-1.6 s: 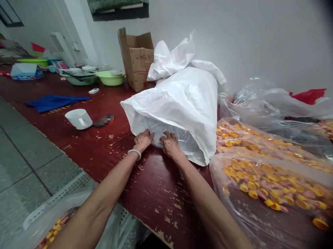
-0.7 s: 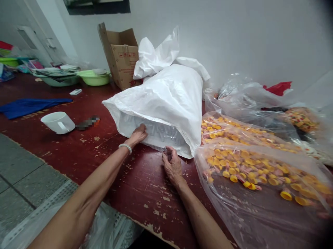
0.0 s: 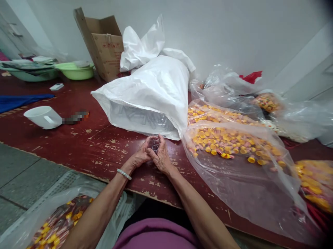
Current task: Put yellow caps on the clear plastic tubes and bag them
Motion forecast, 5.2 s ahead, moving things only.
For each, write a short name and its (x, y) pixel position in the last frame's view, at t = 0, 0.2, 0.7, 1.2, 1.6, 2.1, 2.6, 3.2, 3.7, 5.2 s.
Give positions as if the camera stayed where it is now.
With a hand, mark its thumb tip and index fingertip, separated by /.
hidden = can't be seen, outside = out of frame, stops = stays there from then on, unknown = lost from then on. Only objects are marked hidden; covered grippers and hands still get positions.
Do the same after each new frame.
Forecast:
bunch of clear plastic tubes: (155, 145) (156, 147) (160, 152) (169, 163) (175, 171) (174, 173) (172, 167) (179, 175) (174, 171) (176, 168)
yellow cap with striped stem: hidden hidden hidden (222, 156) (193, 173) (183, 170) (180, 164) (188, 175) (183, 169) (184, 166)
yellow cap with striped stem: hidden hidden hidden hidden hidden hidden (196, 151) (183, 168) (176, 165) (177, 161)
yellow cap with striped stem: hidden hidden hidden hidden hidden hidden hidden hidden (200, 151) (179, 168)
left hand: (158, 156)/(158, 140) (162, 155)/(159, 143) (170, 159)/(165, 150) (180, 171)/(174, 162) (179, 180)/(182, 172) (180, 181)/(179, 171) (181, 176)/(177, 165) (181, 183)/(184, 177) (180, 182)/(180, 174) (184, 179)/(183, 169)
right hand: (149, 149)/(160, 134) (149, 154)/(160, 137) (216, 150)/(215, 148) (218, 157)/(216, 151) (196, 178)/(187, 165) (205, 177)/(194, 170) (197, 154)/(197, 153) (198, 173)/(193, 162) (209, 155)/(201, 151) (230, 158)/(226, 153)

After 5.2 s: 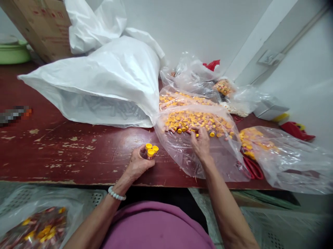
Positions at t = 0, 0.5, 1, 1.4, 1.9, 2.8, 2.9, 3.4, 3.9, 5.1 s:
bunch of clear plastic tubes: (148, 152) (155, 153) (157, 155) (153, 155) (141, 164) hidden hidden hidden hidden hidden
yellow cap with striped stem: (155, 149) (162, 150) (164, 152) (161, 152) hidden hidden hidden hidden hidden hidden
yellow cap with striped stem: (149, 146) (156, 147) (159, 149) (155, 149) hidden hidden hidden hidden hidden hidden
yellow cap with striped stem: (151, 151) (158, 153) (161, 156) (157, 155) hidden hidden hidden hidden hidden hidden
yellow cap with striped stem: (197, 134) (190, 135) (155, 153) (150, 152) hidden hidden hidden hidden hidden hidden
left hand: (156, 161)/(155, 152) (158, 161)/(159, 154) (161, 161)/(160, 157) (160, 164)/(158, 156) (149, 177)/(145, 171) unknown
right hand: (193, 134)/(191, 131) (190, 138)/(190, 133) (161, 159)/(162, 149) (158, 162)/(159, 143) (137, 178)/(135, 159) (120, 187)/(115, 178) (120, 187)/(115, 179) (121, 186)/(113, 179) (120, 190)/(116, 175) (121, 188)/(116, 176)

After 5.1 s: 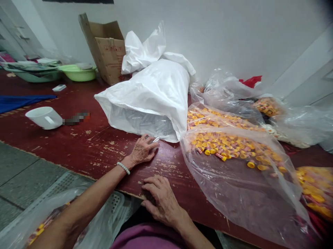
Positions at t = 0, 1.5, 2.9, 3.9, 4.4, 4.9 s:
bunch of clear plastic tubes: (154, 140) (147, 151) (144, 154) (160, 161) (162, 165) (163, 165)
left hand: (153, 149)/(159, 146) (131, 152)/(142, 152) (153, 155)/(148, 152) (167, 167)/(165, 154) (169, 169)/(166, 156) (172, 174)/(169, 159)
right hand: (144, 204)/(141, 190) (170, 159)/(170, 153) (162, 159)/(162, 149) (162, 165)/(166, 152) (161, 184)/(170, 157) (220, 158)/(219, 156)

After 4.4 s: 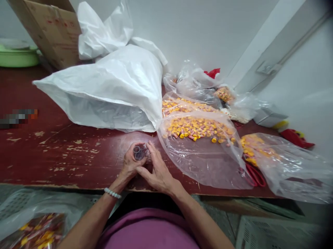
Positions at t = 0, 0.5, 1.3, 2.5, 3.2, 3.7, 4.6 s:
bunch of clear plastic tubes: (140, 152) (141, 153) (144, 159) (143, 156) (142, 159) stops
yellow cap with striped stem: hidden (192, 139) (158, 149) (149, 151) (149, 154) (148, 151) hidden
yellow cap with striped stem: hidden hidden hidden (173, 130) (148, 152) (147, 156) hidden
left hand: (148, 155)/(144, 144) (151, 159)/(147, 146) (148, 166)/(153, 154) (149, 166)/(151, 156) stops
right hand: (140, 169)/(147, 143) (192, 138)/(191, 137) (160, 152)/(154, 144) (173, 134)/(171, 132) (149, 159)/(149, 154) (162, 153)/(159, 149) (149, 157)/(140, 149)

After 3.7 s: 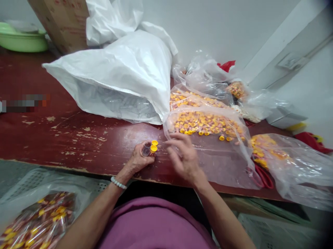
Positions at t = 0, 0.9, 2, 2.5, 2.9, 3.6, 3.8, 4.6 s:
bunch of clear plastic tubes: (149, 149) (151, 150) (152, 150) (152, 150) (150, 149) (147, 146) (146, 148) (133, 165)
yellow cap with striped stem: hidden hidden (178, 125) (184, 126) (150, 147) hidden hidden hidden
left hand: (154, 157)/(155, 149) (155, 158)/(156, 150) (154, 159)/(158, 147) (153, 158)/(157, 149) (156, 154)/(156, 149) (155, 155)/(156, 148) (153, 159)/(156, 151) (142, 177)/(144, 168)
right hand: (170, 146)/(167, 141) (157, 149)/(148, 140) (179, 126)/(179, 123) (182, 127)/(182, 124) (150, 153)/(149, 149) (147, 157)/(142, 141) (145, 166)/(153, 133) (136, 179)/(127, 163)

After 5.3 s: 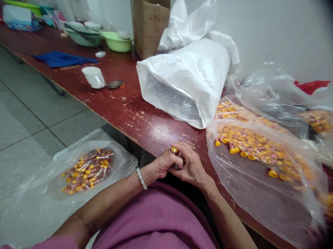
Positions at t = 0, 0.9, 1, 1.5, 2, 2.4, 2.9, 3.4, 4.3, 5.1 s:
bunch of clear plastic tubes: (176, 153) (162, 156) (146, 158) (74, 180) hidden hidden hidden hidden hidden hidden
left hand: (180, 166)/(186, 159) (167, 167)/(173, 159) (149, 167)/(156, 158) (88, 168)/(83, 174) unknown
right hand: (173, 167)/(171, 146) (157, 172)/(161, 147) (154, 175)/(162, 143) (165, 159)/(164, 152) (167, 156)/(164, 151) (179, 145)/(177, 142) (181, 143)/(180, 140) stops

